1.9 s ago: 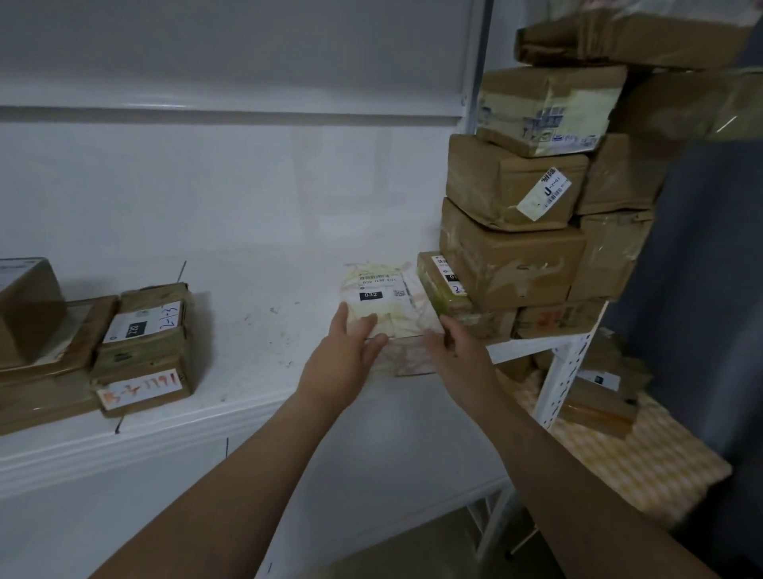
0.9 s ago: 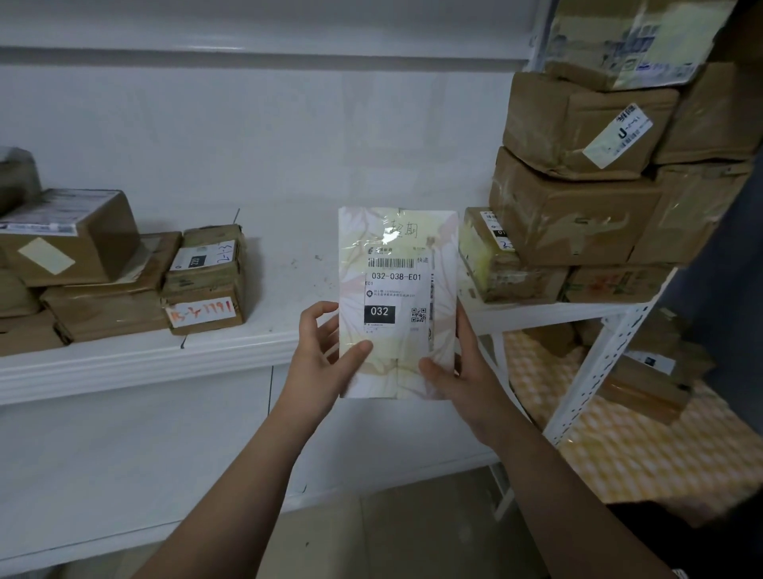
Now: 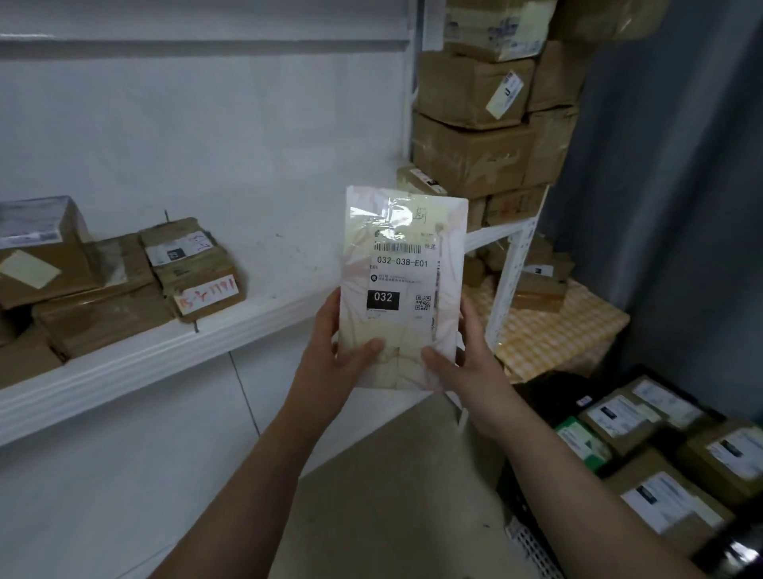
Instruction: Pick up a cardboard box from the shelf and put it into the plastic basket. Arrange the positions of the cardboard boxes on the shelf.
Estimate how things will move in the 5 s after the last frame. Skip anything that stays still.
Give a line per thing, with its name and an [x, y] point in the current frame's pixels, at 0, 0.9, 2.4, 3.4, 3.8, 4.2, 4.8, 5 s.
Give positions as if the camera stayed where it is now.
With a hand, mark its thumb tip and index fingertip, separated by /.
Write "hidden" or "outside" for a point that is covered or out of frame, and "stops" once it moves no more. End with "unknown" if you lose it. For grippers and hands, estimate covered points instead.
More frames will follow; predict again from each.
flat white plastic-wrapped parcel: [402, 289] outside outside outside outside outside hidden hidden
left hand: [385, 342]/[358, 289] outside outside outside outside outside [658, 360]/[657, 303] [562, 269]/[566, 214]
right hand: [423, 347]/[453, 287] outside outside outside outside outside outside/[758, 275] [681, 224]/[667, 176]

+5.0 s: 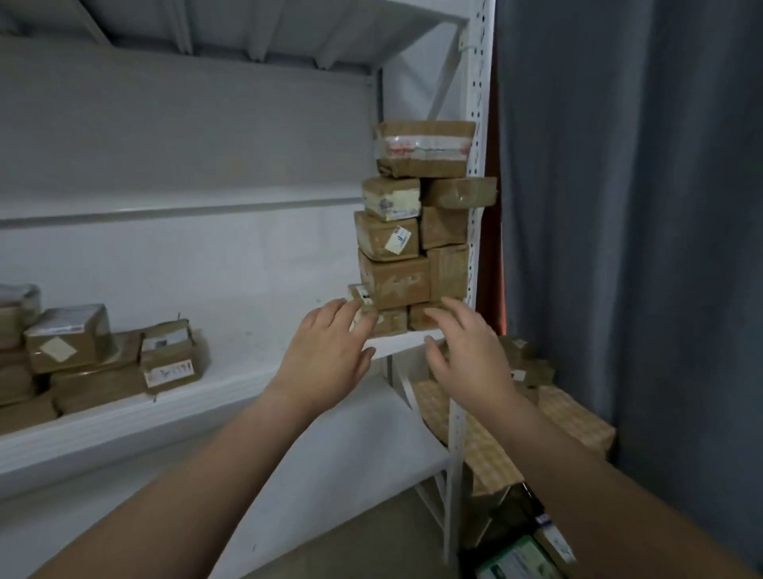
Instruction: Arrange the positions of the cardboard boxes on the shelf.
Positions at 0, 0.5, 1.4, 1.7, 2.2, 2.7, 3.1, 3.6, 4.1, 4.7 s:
cardboard box with white and red tape: [424, 149] [424, 149] [420, 143] [400, 133] [324, 105] [281, 129] [271, 145] [258, 166] [227, 207] [143, 271]
left hand: [360, 362]/[361, 326] [390, 207]/[389, 173] [405, 149]/[390, 111] [382, 125]/[352, 100] [295, 134]/[280, 130] [222, 109]/[234, 127] [215, 133]/[229, 141] [236, 164]/[219, 174] [218, 231]/[208, 253] [122, 313]/[100, 275]
right hand: [428, 334]/[425, 304] [455, 191]/[457, 162] [433, 141]/[447, 115] [421, 124]/[436, 96] [358, 99]/[380, 83] [343, 109]/[345, 129] [318, 151]/[328, 142] [294, 186]/[316, 158] [249, 216]/[293, 206] [169, 274]/[190, 280]

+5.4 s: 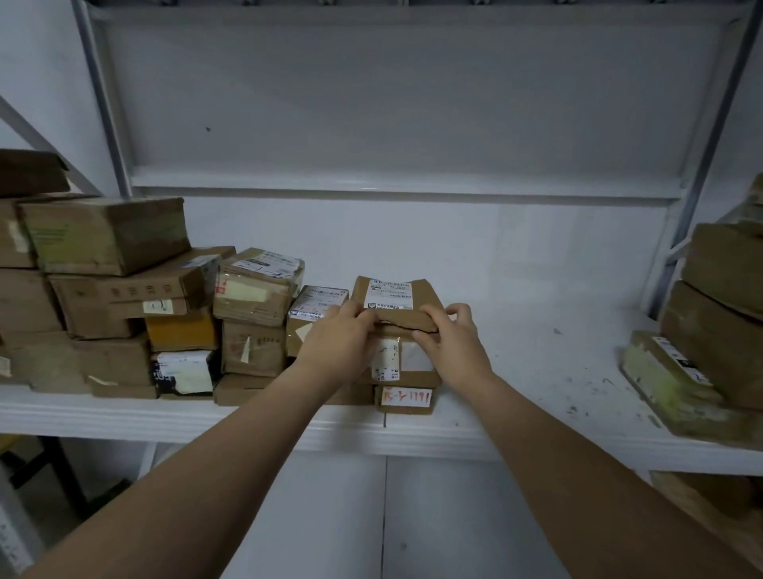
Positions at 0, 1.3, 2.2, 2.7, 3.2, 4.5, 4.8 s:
small box with pale tape marked 2-3-3: [755, 201] outside outside outside outside [336, 253] [343, 265]
left hand: [376, 330]/[376, 310] outside outside outside outside [315, 266]/[309, 220] [323, 268]/[319, 231]
right hand: [414, 328]/[420, 304] outside outside outside outside [342, 280]/[355, 234] [348, 284]/[361, 243]

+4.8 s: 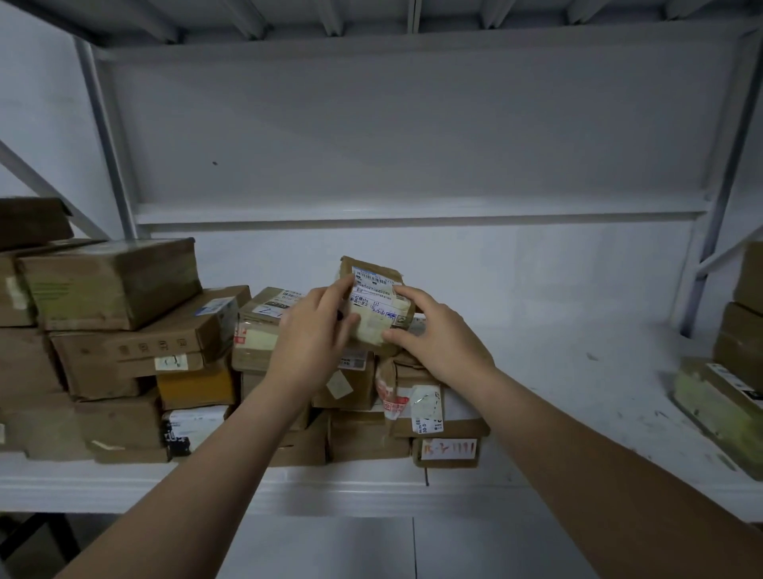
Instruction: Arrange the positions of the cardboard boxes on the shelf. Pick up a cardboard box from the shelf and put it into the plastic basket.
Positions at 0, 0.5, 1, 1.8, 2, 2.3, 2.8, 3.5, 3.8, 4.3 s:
small box with pale tape marked 2-3-3: [374, 306] [356, 326] [378, 328] hidden hidden hidden hidden hidden hidden hidden
brown box with J sticker and yellow note: [751, 277] [751, 277] [751, 277] [751, 277] outside outside outside [715, 245] [718, 239] [679, 246]
left hand: [356, 312]/[349, 272] [335, 326]/[329, 297] [378, 311]/[374, 287] outside outside outside outside outside outside outside
right hand: [384, 328]/[393, 281] [362, 336]/[374, 294] [418, 319]/[419, 281] outside outside outside outside outside outside outside

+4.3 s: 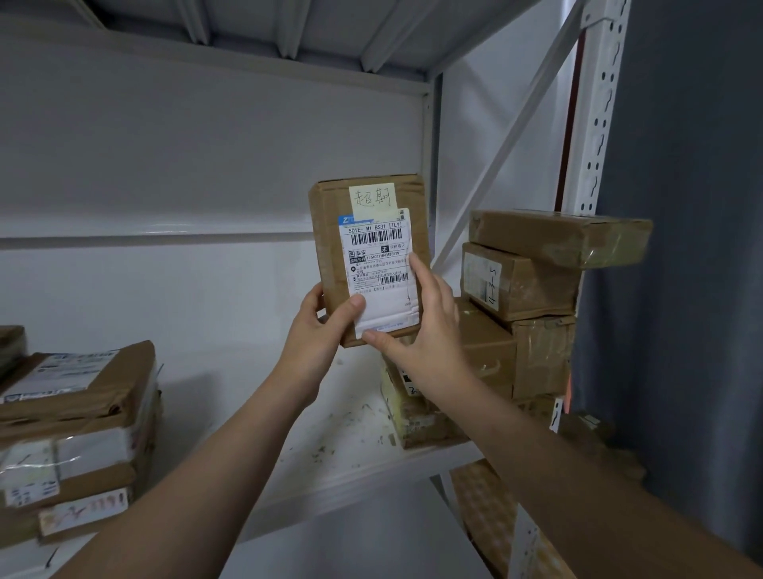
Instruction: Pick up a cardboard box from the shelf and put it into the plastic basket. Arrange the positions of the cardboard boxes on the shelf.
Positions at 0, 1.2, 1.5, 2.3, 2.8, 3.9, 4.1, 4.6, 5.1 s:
brown box with J sticker and yellow note: [371, 259] outside outside hidden hidden hidden hidden hidden hidden
left hand: [358, 296]/[346, 279] outside unknown
right hand: [364, 330]/[410, 251] outside unknown

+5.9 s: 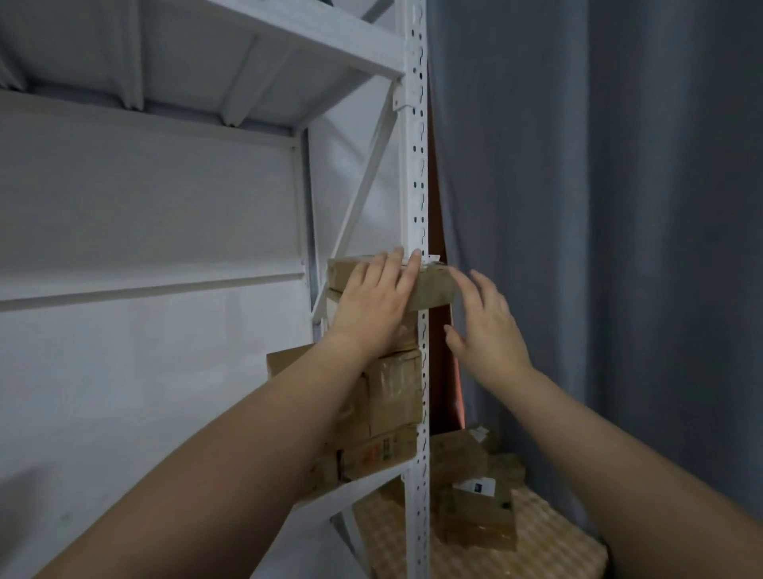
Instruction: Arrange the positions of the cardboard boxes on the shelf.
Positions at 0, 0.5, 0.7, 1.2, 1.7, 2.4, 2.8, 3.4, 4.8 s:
long flat cardboard box with red writing: [399, 283] [351, 259] [311, 238] [170, 219] [102, 278] outside outside outside [59, 503]
brown box with hand-numbered white label: [399, 331] [399, 331] [399, 331] [399, 331] [399, 331] [399, 331] [399, 331] [399, 331] [365, 321]
left hand: [406, 310]/[414, 240] [350, 318]/[356, 274] [336, 322]/[325, 280] [237, 279]/[191, 244] [155, 345]/[109, 270] outside outside outside [339, 334]/[348, 300]
right hand: [444, 325]/[453, 265] [403, 262]/[395, 271] [354, 276]/[364, 266] [222, 349]/[234, 287] [141, 313]/[159, 286] [6, 448]/[32, 427] [10, 561]/[45, 532] outside [347, 316]/[376, 294]

